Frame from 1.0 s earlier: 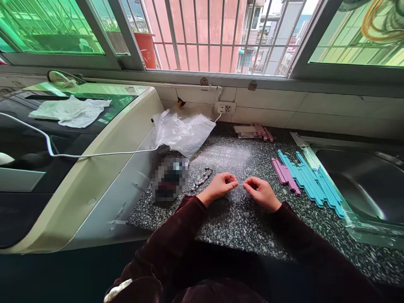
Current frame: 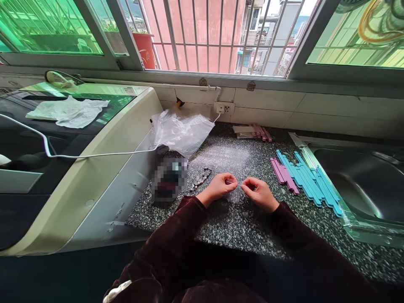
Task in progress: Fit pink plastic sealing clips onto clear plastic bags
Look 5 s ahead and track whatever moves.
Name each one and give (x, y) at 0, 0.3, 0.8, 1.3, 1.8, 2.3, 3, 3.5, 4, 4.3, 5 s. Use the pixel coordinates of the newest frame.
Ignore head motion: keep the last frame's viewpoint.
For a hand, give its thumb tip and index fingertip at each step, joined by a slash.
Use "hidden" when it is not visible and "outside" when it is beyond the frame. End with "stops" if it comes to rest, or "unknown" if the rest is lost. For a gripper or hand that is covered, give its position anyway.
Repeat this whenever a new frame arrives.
small clear plastic bag: (236, 192) (238, 190) (239, 188) (232, 177) (229, 178) (230, 178) (229, 179) (228, 181) (229, 185) (230, 185) (230, 189)
pink sealing clip: (289, 179) (289, 179) (289, 179) (289, 179) (287, 178) (285, 177) (285, 169) (241, 173) (238, 178) stops
left hand: (239, 185)/(236, 185) (239, 182)/(234, 184) (240, 183)/(235, 185) (231, 176)/(232, 176) (229, 174)/(230, 176) (228, 174)/(230, 177) (228, 176)/(231, 176) (227, 177)/(232, 176) (232, 176)/(232, 180) (234, 174)/(228, 180) (235, 184)/(234, 183)
right hand: (241, 184)/(243, 189) (243, 182)/(245, 185) (246, 179)/(247, 182) (290, 179)/(293, 181) (292, 189)/(299, 194) (290, 189)/(297, 195) (291, 180)/(295, 183) (251, 181)/(253, 182) (246, 185)/(248, 187) (243, 186)/(245, 184) (243, 185)/(244, 186)

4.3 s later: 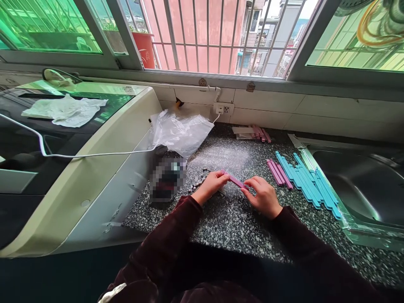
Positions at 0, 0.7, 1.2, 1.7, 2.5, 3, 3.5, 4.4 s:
left hand: (233, 174)/(228, 181) (235, 185)/(233, 184) (231, 170)/(231, 185) stops

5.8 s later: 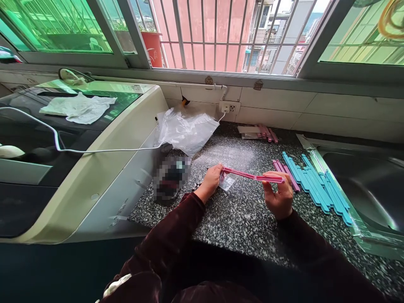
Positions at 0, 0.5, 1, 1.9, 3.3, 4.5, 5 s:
small clear plastic bag: (227, 182) (223, 180) (223, 179) (226, 183) (234, 190) (231, 184) (232, 184)
left hand: (224, 161)/(226, 172) (219, 159)/(220, 169) (218, 159)/(220, 169) (224, 160)/(226, 173) (239, 175)/(236, 178) (232, 169)/(227, 175) (235, 171)/(230, 177)
right hand: (264, 180)/(263, 178) (266, 180)/(267, 177) (264, 182)/(266, 178) (251, 185)/(252, 181) (251, 184)/(253, 184) (255, 185)/(257, 182) (255, 186)/(256, 184)

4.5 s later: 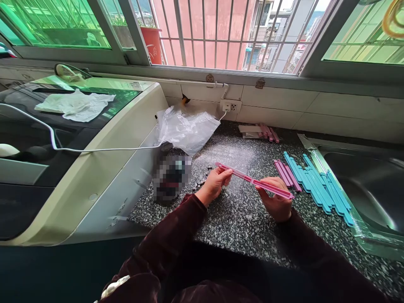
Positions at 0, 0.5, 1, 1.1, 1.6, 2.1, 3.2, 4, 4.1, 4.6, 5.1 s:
small clear plastic bag: (232, 184) (234, 184) (237, 188) (237, 188) (237, 188) (237, 189) (238, 190) (237, 188) (237, 189) stops
pink sealing clip: (253, 181) (253, 183) (245, 179) (243, 179) (241, 177) (240, 177) (238, 178) (240, 180) (241, 181) stops
left hand: (234, 169)/(229, 175) (236, 171)/(232, 177) (239, 174)/(233, 182) (240, 175)/(234, 181) (241, 176)/(235, 180) (241, 176)/(235, 180) (241, 181)/(238, 182) (237, 172)/(231, 180) (239, 175)/(234, 181) (240, 179)/(237, 180) (241, 178)/(236, 181)
right hand: (257, 185)/(259, 183) (257, 187)/(259, 184) (254, 185)/(254, 182) (252, 185)/(252, 182) (249, 186)/(247, 182) (250, 185)/(247, 182) (248, 186)/(245, 182) (248, 187)/(248, 178) (248, 186)/(249, 176) (246, 188)/(247, 189) (246, 188)/(247, 190)

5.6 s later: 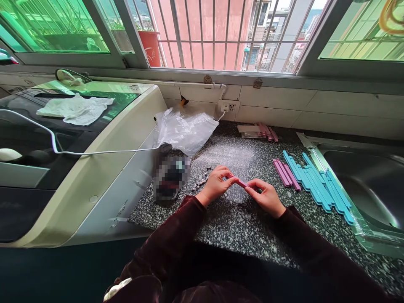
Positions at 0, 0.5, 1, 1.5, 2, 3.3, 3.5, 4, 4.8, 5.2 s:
small clear plastic bag: (237, 191) (239, 190) (243, 186) (240, 188) (240, 184) (249, 138) (248, 132) stops
pink sealing clip: (241, 183) (242, 180) (246, 177) (244, 179) (243, 176) (256, 136) (256, 131) stops
left hand: (240, 177)/(234, 181) (242, 181)/(236, 180) (242, 187)/(235, 191) (239, 176)/(234, 178) (238, 173)/(233, 176) (249, 146)/(248, 138) (249, 141)/(250, 133) (248, 138)/(249, 132) (169, 125)/(171, 123) (172, 133)/(172, 130)
right hand: (245, 187)/(246, 190) (247, 185)/(248, 188) (252, 182)/(252, 184) (247, 186)/(247, 184) (244, 187)/(245, 189) (256, 144)/(258, 144) (255, 137)/(257, 139) (253, 133)/(257, 137) (193, 132)/(195, 131) (187, 131)/(189, 131)

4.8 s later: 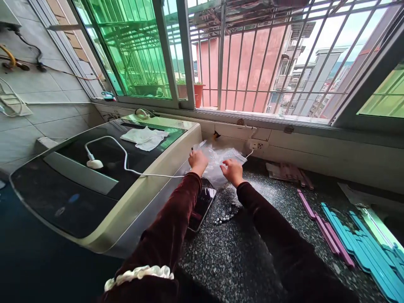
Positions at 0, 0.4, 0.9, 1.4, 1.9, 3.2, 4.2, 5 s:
large clear plastic bag: (218, 165) (215, 163) (229, 169) (267, 225) (273, 277) (283, 268) (258, 250) (277, 244)
left hand: (203, 156)/(205, 154) (203, 163)/(204, 159) (219, 170)/(219, 160) (241, 204)/(236, 191) (244, 255)/(248, 242) (268, 229)/(263, 209) (249, 200)/(242, 201) (251, 211)/(247, 208)
right hand: (222, 165)/(224, 164) (217, 162)/(218, 163) (240, 170)/(239, 172) (294, 230)/(296, 235) (325, 301)/outside (314, 229)/(322, 232) (300, 214)/(301, 216) (321, 236)/(320, 236)

